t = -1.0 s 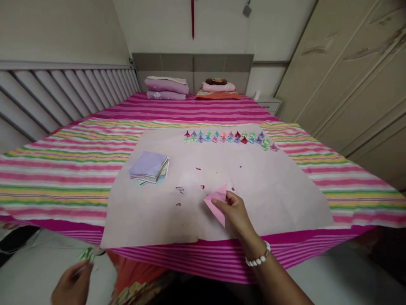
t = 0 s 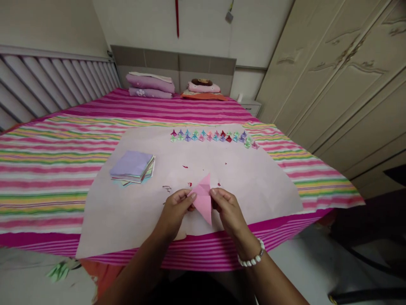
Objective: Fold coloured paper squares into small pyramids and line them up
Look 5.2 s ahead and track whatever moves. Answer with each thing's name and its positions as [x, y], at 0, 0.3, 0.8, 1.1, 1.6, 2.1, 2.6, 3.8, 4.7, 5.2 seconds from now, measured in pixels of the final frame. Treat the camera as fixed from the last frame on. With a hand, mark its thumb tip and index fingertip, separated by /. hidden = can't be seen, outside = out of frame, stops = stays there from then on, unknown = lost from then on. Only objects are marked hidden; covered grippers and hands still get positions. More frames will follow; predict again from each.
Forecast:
pink folded paper square: [203, 198] [205, 201] [209, 204] [209, 202] [209, 203] [210, 200] [206, 205] [207, 192] stops
left hand: [198, 193]/[199, 198] [202, 195]/[202, 203] [206, 198]/[203, 207] [206, 196]/[203, 204] [205, 195]/[203, 202] [207, 195]/[205, 192] [200, 204]/[207, 193] [208, 198]/[207, 199] [206, 200]/[204, 185] [203, 200]/[204, 193]
right hand: [210, 190]/[208, 200] [212, 191]/[210, 200] [215, 190]/[213, 198] [215, 190]/[212, 193] [210, 197]/[208, 191] [208, 199]/[208, 200] [211, 201]/[204, 196] [208, 196]/[212, 199] [209, 200]/[212, 203] [207, 201]/[210, 202]

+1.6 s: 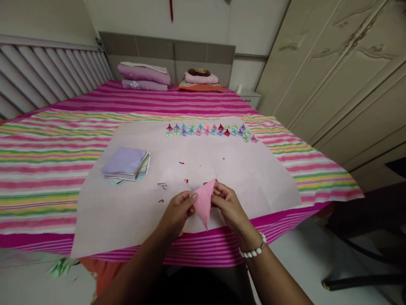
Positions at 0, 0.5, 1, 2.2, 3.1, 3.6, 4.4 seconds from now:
pink folded paper square: [204, 202] [206, 199] [202, 203] [202, 191] [203, 192] stops
left hand: [200, 193]/[198, 200] [203, 193]/[201, 189] [196, 202]/[204, 191] [203, 197]/[202, 198] [201, 199]/[199, 184] [198, 200]/[199, 192] [197, 202]/[203, 199]
right hand: [206, 195]/[203, 189] [204, 197]/[204, 199] [207, 199]/[200, 194] [204, 195]/[209, 197] [204, 199]/[208, 202] stops

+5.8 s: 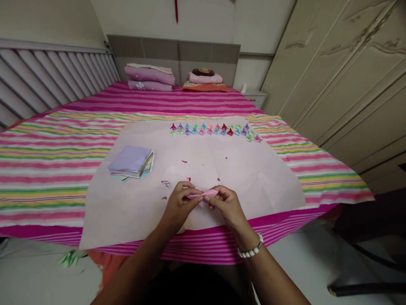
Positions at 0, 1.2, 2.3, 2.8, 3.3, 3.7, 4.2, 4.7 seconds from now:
left hand: [202, 196]/[204, 193] [195, 190]/[195, 187] [200, 194]/[200, 195] [198, 194]/[200, 193] [200, 198]/[199, 195] [198, 195]/[193, 194] [204, 197]/[199, 187] [199, 190]/[200, 192]
right hand: [204, 197]/[209, 197] [211, 186]/[206, 187] [207, 191]/[205, 197] [206, 193]/[204, 198] [206, 196]/[207, 198] [202, 198]/[202, 196] [204, 197]/[198, 194] [205, 194]/[200, 196]

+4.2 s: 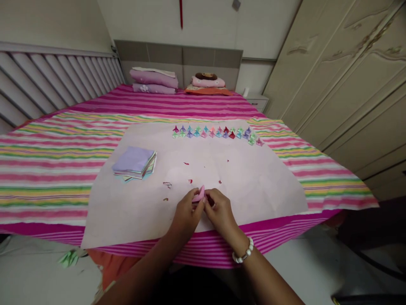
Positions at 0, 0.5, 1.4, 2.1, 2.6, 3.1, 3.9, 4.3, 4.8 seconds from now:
pink folded paper square: [200, 196] [202, 193] [203, 194] [204, 194] [205, 196] [209, 195] [200, 191] [198, 193] [197, 193]
left hand: [205, 199]/[201, 189] [201, 192]/[202, 194] [202, 195]/[204, 192] [202, 195]/[205, 193] [203, 194]/[204, 193] [206, 202]/[212, 198] [207, 194]/[205, 198] [205, 191]/[202, 200] [204, 190]/[203, 195]
right hand: [205, 198]/[199, 196] [207, 196]/[202, 198] [207, 194]/[202, 193] [208, 196]/[201, 194] [210, 196]/[205, 184] [210, 192]/[208, 185] [208, 191]/[205, 202] [209, 189]/[204, 204] [204, 198]/[205, 197]

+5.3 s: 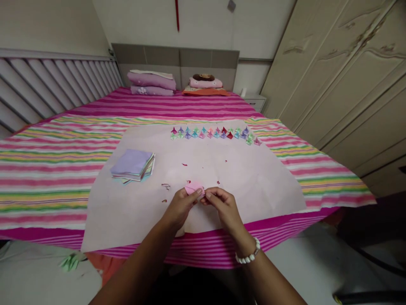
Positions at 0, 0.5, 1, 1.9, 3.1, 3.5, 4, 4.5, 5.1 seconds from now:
pink folded paper square: [194, 189] [196, 190] [201, 190] [199, 195] [203, 191] [202, 193] [204, 195] [204, 200] [204, 203]
left hand: [204, 189]/[204, 193] [201, 186]/[201, 194] [206, 193]/[202, 179] [207, 187]/[200, 201] [200, 195]/[194, 188] [199, 197]/[192, 193] [201, 199]/[196, 192] [203, 201]/[200, 197] [202, 201]/[203, 198]
right hand: [206, 193]/[204, 194] [203, 192]/[204, 194] [203, 198]/[207, 193] [195, 205]/[199, 210] [201, 198]/[203, 205] [206, 199]/[208, 187] [207, 199]/[211, 191] [207, 203]/[212, 196] [206, 201]/[207, 198]

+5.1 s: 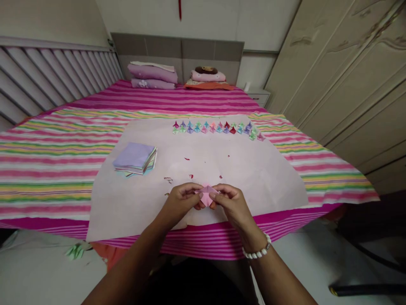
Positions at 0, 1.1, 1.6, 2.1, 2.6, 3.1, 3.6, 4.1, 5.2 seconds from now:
pink folded paper square: [207, 196] [207, 188] stops
left hand: [205, 194]/[206, 191] [208, 194]/[206, 190] [209, 192]/[206, 191] [203, 187]/[206, 197] [204, 195]/[207, 190] [206, 196]/[207, 187] [202, 193]/[202, 179] [203, 194]/[199, 178] [206, 196]/[202, 188]
right hand: [209, 194]/[210, 191] [208, 194]/[211, 177] [208, 193]/[213, 173] [210, 190]/[211, 193] [209, 191]/[214, 191] [208, 194]/[214, 183] [213, 188]/[217, 181] [211, 187]/[214, 182] [208, 193]/[211, 184]

